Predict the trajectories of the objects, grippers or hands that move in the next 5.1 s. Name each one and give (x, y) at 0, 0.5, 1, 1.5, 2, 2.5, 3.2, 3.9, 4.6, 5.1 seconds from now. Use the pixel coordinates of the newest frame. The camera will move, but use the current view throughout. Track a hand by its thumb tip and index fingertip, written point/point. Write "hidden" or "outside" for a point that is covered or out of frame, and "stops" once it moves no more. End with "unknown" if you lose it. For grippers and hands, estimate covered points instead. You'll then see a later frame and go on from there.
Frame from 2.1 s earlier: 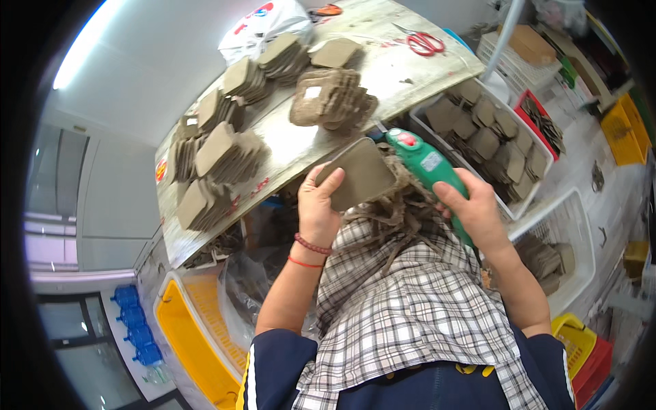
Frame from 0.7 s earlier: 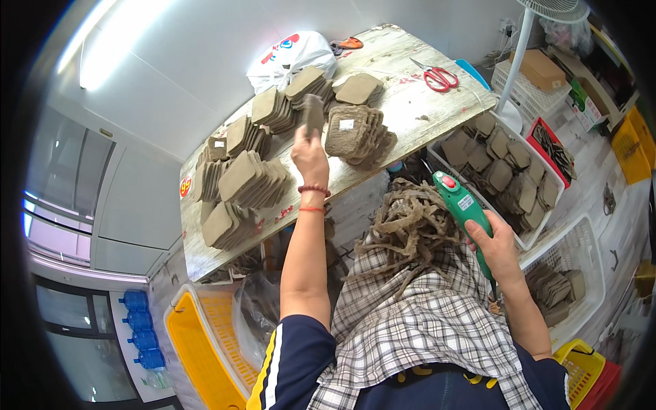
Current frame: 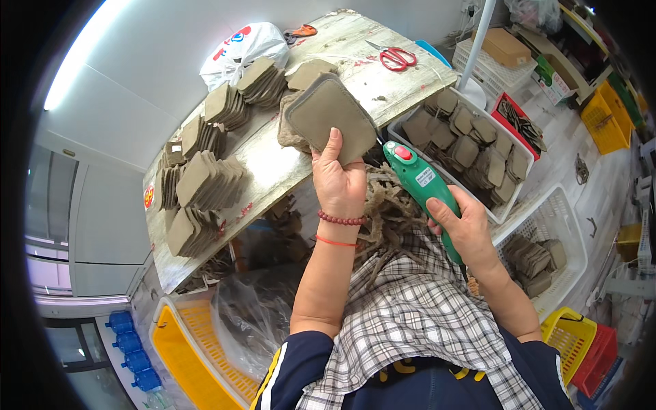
green electric cutter: (423, 182) (431, 168) (448, 172) (445, 194) (436, 193) (429, 208) (393, 207) (437, 195) (424, 180) (423, 180)
olive-brown fabric pad: (331, 117) (361, 137) (369, 157) (371, 179) (369, 200) (345, 202) (350, 239) (192, 177) stops
olive-brown fabric pad: (290, 125) (290, 125) (290, 125) (290, 125) (290, 125) (290, 125) (290, 125) (290, 125) (269, 112) (329, 114)
left hand: (332, 131)/(321, 120) (364, 150)/(353, 133) (368, 168)/(363, 146) (363, 186)/(364, 158) (359, 203)/(361, 178) (337, 188)/(338, 177) (356, 224)/(359, 206) (256, 135)/(241, 126) (272, 121)/(266, 111) (327, 128)/(322, 117)
right hand: (430, 201)/(429, 202) (437, 188)/(436, 192) (457, 190)/(453, 189) (452, 216)/(459, 198) (447, 208)/(446, 211) (440, 222)/(441, 222) (406, 220)/(406, 220) (446, 206)/(444, 211) (431, 197)/(429, 197) (427, 200)/(428, 196)

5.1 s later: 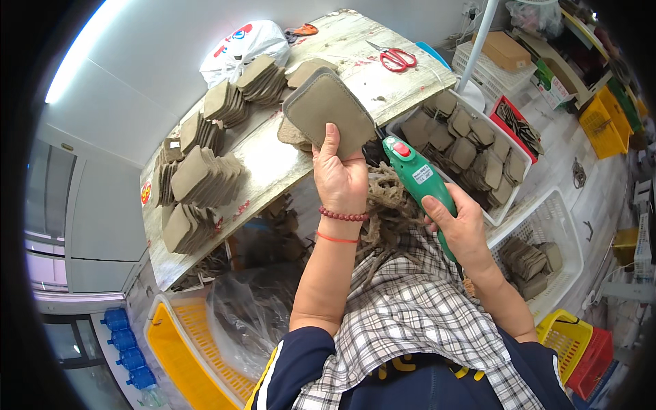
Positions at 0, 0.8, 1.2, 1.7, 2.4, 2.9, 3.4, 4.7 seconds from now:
green electric cutter: (421, 179) (437, 160) (450, 183) (436, 187) (430, 206) (412, 206) (424, 189) (419, 179)
olive-brown fabric pad: (329, 113) (372, 144) (367, 160) (373, 185) (344, 198) (356, 222) (185, 171) (189, 170)
olive-brown fabric pad: (290, 128) (290, 128) (290, 128) (290, 128) (290, 128) (290, 128) (290, 128) (265, 95)
left hand: (327, 126)/(322, 115) (372, 158)/(365, 142) (356, 167)/(356, 144) (365, 192)/(367, 165) (336, 184)/(334, 174) (355, 208)/(354, 196) (168, 167)/(167, 162) (274, 107)/(275, 101)
right hand: (425, 199)/(426, 196) (442, 178)/(440, 182) (459, 204)/(460, 194) (442, 206)/(443, 200) (441, 221)/(440, 220) (419, 222)/(420, 218) (433, 201)/(433, 206) (426, 196)/(425, 197)

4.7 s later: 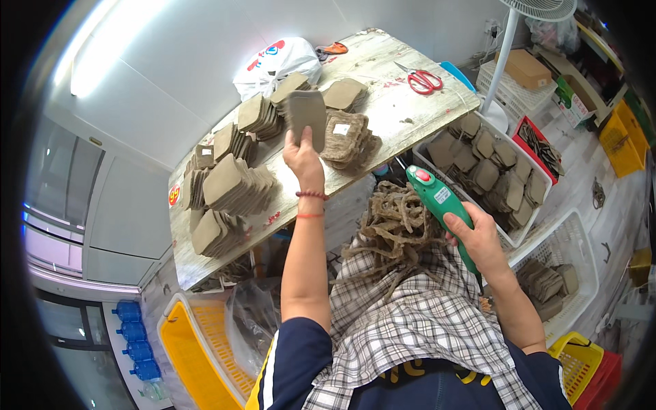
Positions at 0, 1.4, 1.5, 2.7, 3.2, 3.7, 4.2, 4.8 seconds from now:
green electric cutter: (441, 200) (469, 193) (469, 195) (449, 225) (435, 230) (419, 210) (457, 211) (446, 212)
olive-brown fabric pad: (306, 120) (396, 176) (396, 178) (368, 217) (378, 235) (366, 229) (302, 183) (302, 183)
olive-brown fabric pad: (340, 135) (340, 135) (340, 135) (340, 135) (340, 135) (340, 135) (340, 135) (329, 121)
left hand: (308, 126)/(308, 121) (391, 187)/(389, 168) (389, 188)/(388, 169) (361, 202)/(358, 194) (376, 220)/(376, 209) (353, 210)/(352, 193) (312, 188)/(287, 178) (327, 137)/(324, 132)
right hand: (446, 216)/(445, 217) (476, 211)/(474, 209) (477, 213)/(476, 210) (458, 237)/(458, 240) (444, 243)/(446, 242) (428, 222)/(429, 223) (462, 223)/(461, 228) (453, 225)/(453, 227)

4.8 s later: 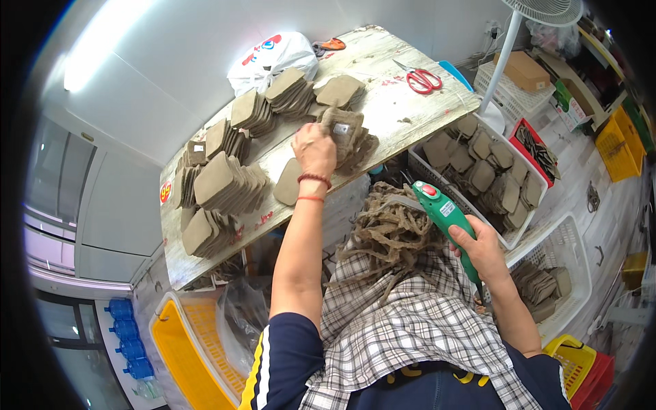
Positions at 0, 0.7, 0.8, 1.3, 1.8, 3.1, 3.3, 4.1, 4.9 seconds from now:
green electric cutter: (446, 214) (447, 207) (448, 206) (456, 192) (471, 208) (456, 229) (451, 233) (430, 235) (452, 226)
olive-brown fabric pad: (329, 117) (373, 136) (379, 139) (400, 164) (397, 186) (372, 217) (372, 222) (380, 249) (308, 175)
left hand: (325, 133)/(323, 127) (372, 149)/(362, 136) (378, 152)/(368, 139) (403, 179)/(394, 162) (389, 196)/(390, 173) (367, 203)/(366, 194) (367, 207)/(368, 199) (383, 241)/(386, 222) (310, 164)/(306, 150)
right hand: (453, 228)/(452, 229) (448, 225)/(449, 219) (449, 224)/(450, 219) (457, 210)/(458, 213) (478, 227)/(476, 221) (466, 242)/(464, 246) (461, 245)/(459, 246) (439, 247)/(440, 247) (459, 238)/(457, 241)

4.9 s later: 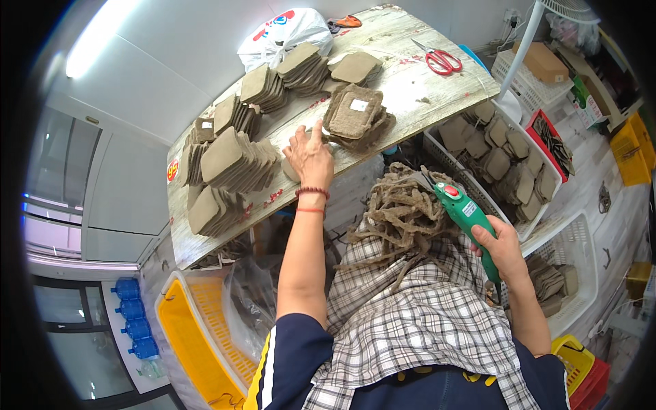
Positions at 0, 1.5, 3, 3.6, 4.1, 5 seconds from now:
green electric cutter: (467, 214) (464, 189) (494, 203) (480, 207) (481, 217) (457, 214)
olive-brown fabric pad: (354, 112) (372, 112) (427, 171) (429, 198) (406, 194) (425, 231)
left hand: (320, 144)/(316, 129) (373, 121)/(358, 107) (408, 182)/(411, 156) (414, 206)/(420, 182) (388, 181)/(386, 173) (413, 211)/(414, 203)
right hand: (475, 228)/(472, 230) (467, 209)/(466, 204) (501, 222)/(499, 212) (485, 227)/(485, 220) (491, 232)/(486, 234) (468, 228)/(468, 229)

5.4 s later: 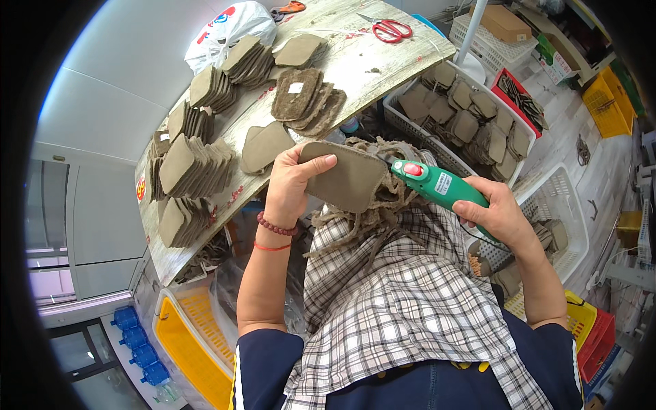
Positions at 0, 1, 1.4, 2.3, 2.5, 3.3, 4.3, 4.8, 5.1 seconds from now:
green electric cutter: (442, 188) (409, 158) (448, 163) (435, 166) (436, 158) (442, 158) (471, 155) (457, 167) (454, 166)
olive-brown fabric pad: (343, 176) (332, 171) (256, 146) stops
olive-brown fabric pad: (294, 94) (294, 94) (294, 94) (285, 79) (246, 81) (358, 92) (386, 128) (390, 154) (384, 169)
left hand: (333, 159)/(331, 153) (312, 151)/(316, 142) (262, 138)/(237, 124) (282, 100)/(280, 87) (257, 100)/(251, 88) (359, 106)/(345, 94) (372, 137)/(370, 111) (376, 161)/(379, 137) (371, 170)/(373, 147)
right hand: (454, 207)/(452, 197) (425, 178)/(424, 178) (456, 176)/(454, 179) (446, 181)/(444, 184) (443, 177)/(441, 177) (447, 179)/(446, 176) (482, 177)/(477, 173) (465, 188)/(467, 178) (464, 184)/(463, 183)

